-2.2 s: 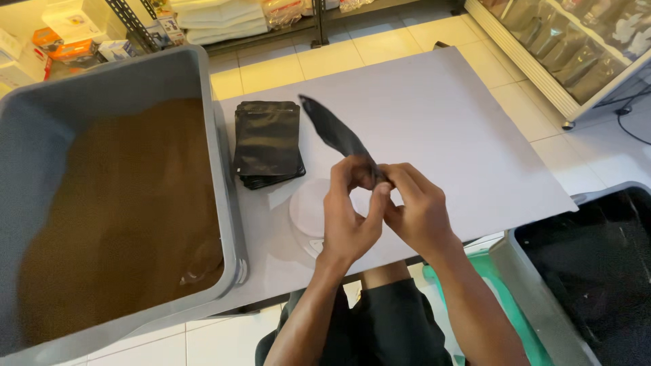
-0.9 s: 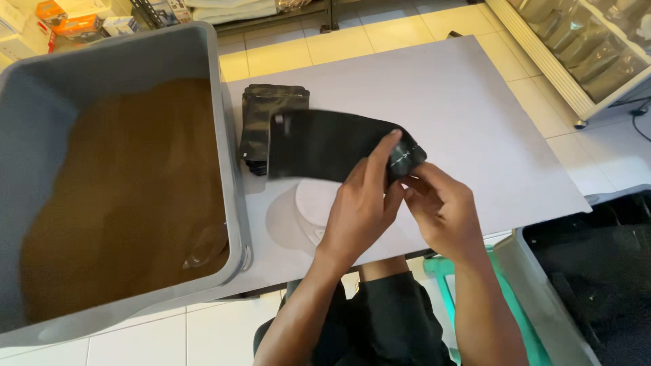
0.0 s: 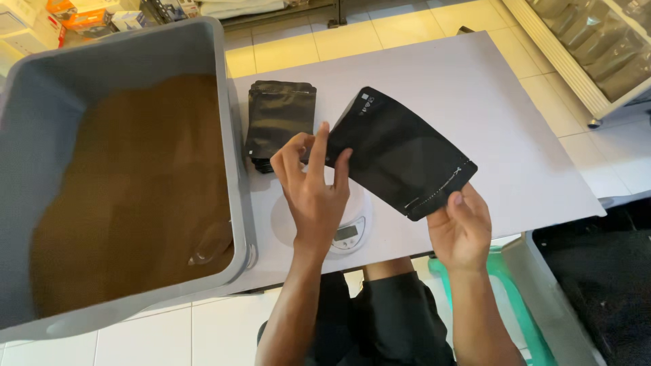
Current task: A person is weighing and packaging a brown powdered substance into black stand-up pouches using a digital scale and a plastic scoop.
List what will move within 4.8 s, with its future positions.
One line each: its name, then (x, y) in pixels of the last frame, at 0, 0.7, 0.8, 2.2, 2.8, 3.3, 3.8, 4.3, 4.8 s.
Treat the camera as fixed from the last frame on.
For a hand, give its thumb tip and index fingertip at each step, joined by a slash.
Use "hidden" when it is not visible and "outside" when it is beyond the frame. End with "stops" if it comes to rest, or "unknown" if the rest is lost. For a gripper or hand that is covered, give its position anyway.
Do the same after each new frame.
black stand-up pouch: (400, 153) (388, 148) (385, 148) (367, 151) (361, 153) (277, 128) (11, 192) outside outside
clear plastic bottle scoop with blue cap: (212, 244) (212, 244) (212, 244) (212, 244) (212, 244) (212, 244) (212, 244) (240, 235) (168, 205)
left hand: (345, 149)/(325, 124) (334, 143)/(329, 132) (330, 144)/(326, 130) (384, 170)/(361, 130) (387, 195)/(329, 117) (322, 166)/(226, 98) (77, 183)/outside (10, 209)/outside (8, 215)/outside
right hand: (459, 191)/(438, 162) (419, 186)/(406, 188) (422, 192)/(411, 193) (453, 198)/(456, 173) (368, 197)/(378, 153) (333, 189)/(333, 118) (220, 182)/(202, 172) (235, 241)/(240, 228) (181, 207)/(184, 199)

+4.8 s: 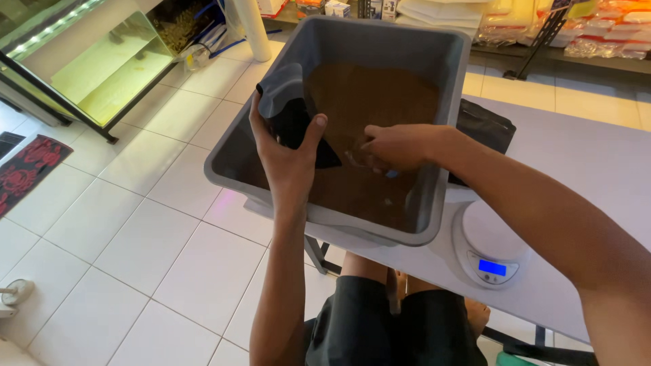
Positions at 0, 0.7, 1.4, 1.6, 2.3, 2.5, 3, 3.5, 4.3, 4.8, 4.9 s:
black stand-up pouch: (294, 119) (299, 121) (328, 128) (350, 140) (325, 129) (326, 130) (334, 135) (332, 135) (320, 128) (345, 141) (342, 140)
clear plastic bottle scoop with blue cap: (368, 161) (387, 176) (409, 92) (412, 90) (394, 130) (372, 189) (398, 115) (369, 79) (376, 142) (371, 106) (366, 93)
left hand: (325, 115)/(258, 89) (328, 116)/(264, 89) (352, 142)/(303, 94) (368, 161)/(333, 103) (351, 145)/(295, 97) (351, 144)/(297, 96) (357, 153)/(313, 101) (354, 152)/(308, 103) (345, 143)/(289, 97) (365, 161)/(326, 107) (362, 158)/(321, 106)
right hand: (375, 167)/(374, 163) (380, 180)/(388, 169) (440, 106)/(442, 76) (443, 103)/(439, 68) (418, 126)/(415, 123) (381, 190)/(381, 184) (427, 127)/(414, 102) (405, 91)/(379, 62) (396, 148)/(389, 130) (406, 109)/(378, 81) (406, 95)/(380, 72)

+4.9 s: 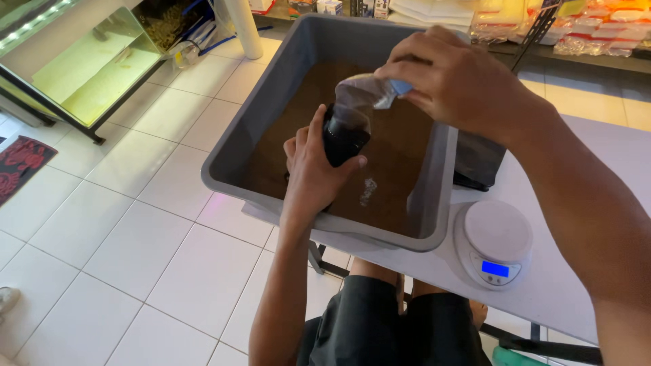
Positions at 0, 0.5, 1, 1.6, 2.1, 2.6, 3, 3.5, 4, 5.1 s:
black stand-up pouch: (343, 140) (309, 129) (334, 135) (349, 144) (329, 129) (341, 136) (345, 138) (326, 128) (329, 129) (333, 131)
clear plastic bottle scoop with blue cap: (369, 93) (341, 180) (399, 123) (393, 84) (349, 186) (409, 88) (379, 75) (348, 188) (390, 128) (367, 186)
left hand: (364, 159)/(320, 105) (337, 138)/(274, 96) (356, 151)/(307, 101) (368, 163)/(330, 111) (354, 145)/(299, 97) (363, 153)/(315, 103) (367, 156)/(320, 105) (351, 143)/(292, 97) (353, 143)/(295, 96) (355, 145)/(304, 98)
right hand: (409, 94)/(383, 71) (344, 184)/(336, 170) (425, 133)/(411, 107) (429, 91)/(403, 62) (360, 190)/(363, 191) (444, 100)/(430, 68) (416, 80)/(393, 54) (353, 194)/(357, 191) (416, 134)/(403, 114) (386, 198)/(367, 191)

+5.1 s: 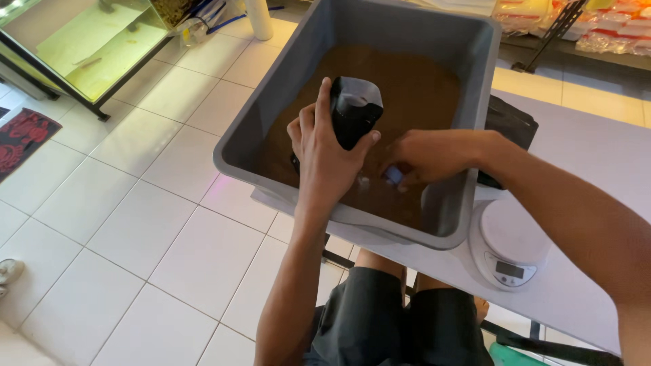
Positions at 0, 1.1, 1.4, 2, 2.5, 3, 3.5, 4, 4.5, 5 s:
black stand-up pouch: (352, 118) (360, 123) (361, 124) (366, 130) (367, 134) (360, 127) (361, 129) (360, 130) (348, 120) (357, 126)
clear plastic bottle scoop with blue cap: (382, 178) (420, 99) (402, 167) (433, 110) (412, 65) (387, 183) (433, 81) (411, 61) (382, 185) (434, 82)
left hand: (374, 134)/(324, 81) (381, 142)/(337, 89) (384, 143)/(336, 88) (384, 148)/(345, 92) (384, 151)/(348, 98) (381, 143)/(337, 90) (379, 144)/(340, 91) (380, 142)/(340, 92) (376, 130)/(321, 82) (377, 136)/(332, 88)
right hand: (401, 191)/(382, 183) (464, 93)/(431, 87) (410, 176)/(401, 171) (470, 117)/(452, 95) (448, 72)/(432, 45) (399, 200)/(399, 196) (470, 92)/(457, 62) (448, 73)/(426, 38) (389, 202)/(384, 188) (474, 97)/(461, 63)

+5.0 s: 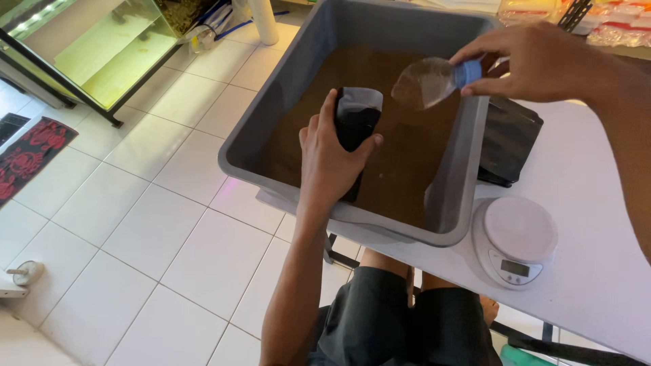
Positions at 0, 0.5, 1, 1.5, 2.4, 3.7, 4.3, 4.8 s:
clear plastic bottle scoop with blue cap: (432, 82) (418, 74) (405, 191) (441, 78) (383, 184) (393, 106) (400, 171) (405, 89)
left hand: (376, 137)/(331, 91) (379, 144)/(341, 97) (383, 143)/(340, 94) (381, 147)/(345, 98) (378, 139)/(335, 94) (364, 131)/(323, 91) (360, 130)/(319, 89) (376, 147)/(346, 104)
right hand: (473, 96)/(459, 63) (454, 77)/(430, 51) (416, 199)/(411, 187) (484, 86)/(467, 60) (390, 201)/(385, 190) (428, 104)/(403, 98) (419, 171)/(411, 157) (443, 95)/(424, 67)

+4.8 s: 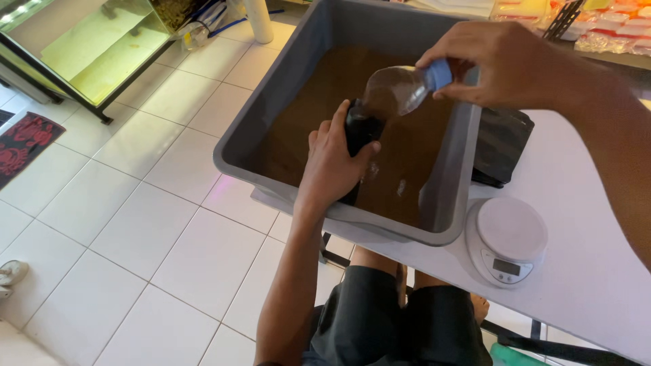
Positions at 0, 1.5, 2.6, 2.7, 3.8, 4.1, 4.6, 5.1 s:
black stand-up pouch: (362, 135) (347, 122) (354, 128) (355, 128) (360, 133) (359, 126) (377, 128) (386, 127)
clear plastic bottle scoop with blue cap: (404, 88) (418, 80) (384, 177) (385, 179) (422, 98) (406, 179) (417, 183) (428, 187)
left hand: (375, 145)/(345, 102) (356, 132)/(327, 93) (366, 138)/(335, 98) (366, 137)/(336, 97) (370, 137)/(344, 97) (377, 121)/(334, 83) (396, 123)/(353, 78) (349, 142)/(347, 81)
right hand: (441, 95)/(424, 67) (458, 86)/(441, 60) (393, 192)/(384, 188) (395, 193)/(386, 188) (446, 111)/(432, 79) (387, 164)/(403, 147) (391, 142)/(388, 138) (420, 123)/(430, 135)

